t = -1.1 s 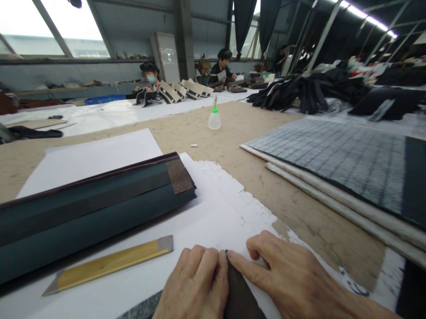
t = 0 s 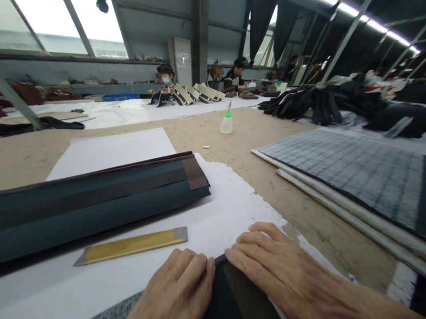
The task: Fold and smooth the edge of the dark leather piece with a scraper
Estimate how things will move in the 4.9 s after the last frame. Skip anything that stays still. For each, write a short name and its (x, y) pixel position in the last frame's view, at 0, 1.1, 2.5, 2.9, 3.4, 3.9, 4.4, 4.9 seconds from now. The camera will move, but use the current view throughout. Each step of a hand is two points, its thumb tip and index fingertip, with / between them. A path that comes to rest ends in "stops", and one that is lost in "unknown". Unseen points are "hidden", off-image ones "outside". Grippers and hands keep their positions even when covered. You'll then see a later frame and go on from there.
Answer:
dark leather piece: (223, 300) (182, 304) (186, 314) outside outside outside outside outside
yellow bamboo scraper: (131, 246) (131, 246) (245, 246) (227, 249) (207, 256) (194, 260) (163, 274) (148, 278)
left hand: (203, 273)/(211, 267) (156, 302)/(179, 280) (154, 316)/(180, 279) outside/(181, 280) (152, 311)/(181, 277) outside/(137, 303) outside/(141, 301) outside
right hand: (261, 263)/(225, 258) (243, 251)/(230, 270) (269, 236)/(246, 233) (252, 238)/(230, 234) (235, 245)/(214, 242) (227, 246)/(206, 243) (207, 254)/(187, 254) (194, 254)/(175, 255)

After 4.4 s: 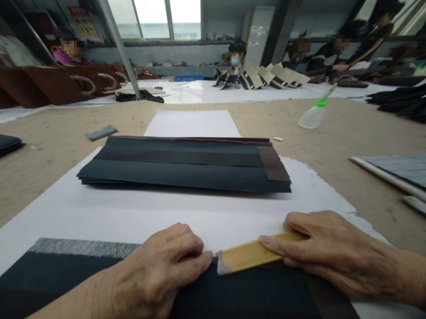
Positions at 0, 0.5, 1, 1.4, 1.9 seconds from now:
dark leather piece: (186, 297) (177, 290) (165, 291) (151, 287) (122, 293)
yellow bamboo scraper: (261, 253) (242, 248) (216, 244) (205, 240) (191, 241)
left hand: (185, 262)/(218, 260) (157, 256)/(188, 257) (161, 267)/(189, 257) (128, 254)/(152, 249) (84, 257)/(113, 254)
right hand: (297, 257)/(262, 243) (277, 249)/(248, 237) (253, 246)/(229, 236) (248, 243)/(221, 236) (233, 239)/(205, 230)

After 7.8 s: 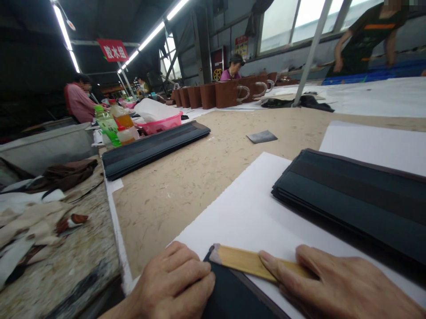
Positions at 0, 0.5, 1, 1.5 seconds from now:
dark leather piece: (236, 300) outside hidden hidden
left hand: (202, 284)/(219, 283) (204, 295)/(225, 300) outside unknown

